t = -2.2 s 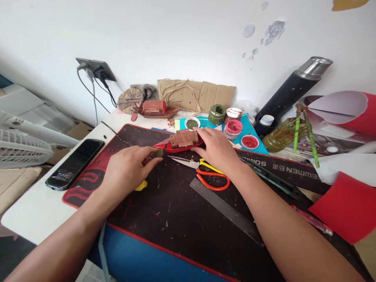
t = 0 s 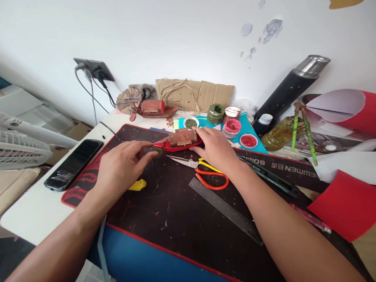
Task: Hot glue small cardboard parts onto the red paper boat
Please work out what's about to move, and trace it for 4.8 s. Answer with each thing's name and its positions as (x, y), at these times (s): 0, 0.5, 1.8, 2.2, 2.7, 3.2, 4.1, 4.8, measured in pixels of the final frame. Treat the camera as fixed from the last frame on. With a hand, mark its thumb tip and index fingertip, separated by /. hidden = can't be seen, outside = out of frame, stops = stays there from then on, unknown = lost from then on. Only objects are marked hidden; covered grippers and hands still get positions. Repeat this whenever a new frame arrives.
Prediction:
left hand: (155, 150)/(153, 146) (154, 138)/(158, 139) (164, 143)/(167, 139) (160, 143)/(161, 138) (159, 150)/(155, 147) (157, 147)/(159, 141) (157, 148)/(166, 137) (157, 151)/(166, 140)

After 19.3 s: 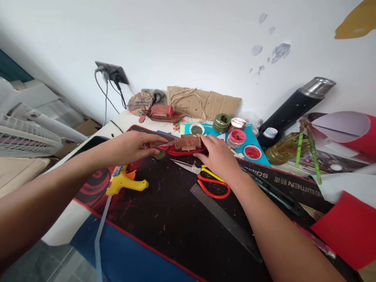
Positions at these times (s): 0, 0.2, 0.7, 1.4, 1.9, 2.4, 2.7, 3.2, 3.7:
red paper boat with cardboard cabin: (187, 146) (187, 146) (186, 146) (185, 147) (184, 148) (184, 147) (172, 139) (160, 125) (164, 123)
small oar with round green blade: (160, 154) (160, 154) (160, 155) (160, 156) (160, 157) (159, 155) (146, 147) (135, 132) (141, 130)
left hand: (161, 151)/(170, 143) (161, 150)/(169, 145) (160, 145)/(168, 138) (165, 143)/(168, 146) (167, 145)/(169, 148) (167, 143)/(169, 146) (154, 135)/(157, 138) (144, 124)/(146, 125) (149, 124)/(150, 126)
right hand: (195, 153)/(195, 137) (195, 153)/(195, 137) (195, 153)/(196, 136) (193, 153)/(195, 135) (194, 149)/(194, 134) (205, 140)/(201, 134) (207, 138)/(201, 135) (189, 146)/(180, 146) (158, 207)/(151, 207)

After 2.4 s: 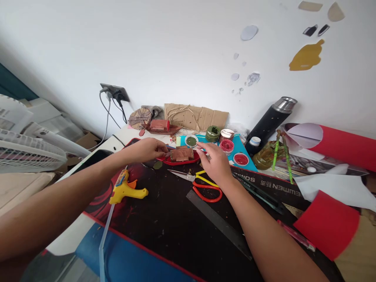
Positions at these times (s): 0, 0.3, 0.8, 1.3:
red paper boat with cardboard cabin: (180, 157) (169, 150) (158, 137) (162, 135)
small oar with round green blade: (157, 165) (146, 157) (136, 145) (141, 143)
left hand: (165, 153)/(166, 157) (153, 147)/(155, 149) (143, 137)/(145, 138) (148, 137)/(149, 138)
right hand: (198, 150)/(194, 145) (199, 148)/(195, 146) (182, 156)/(176, 156) (158, 209)/(152, 211)

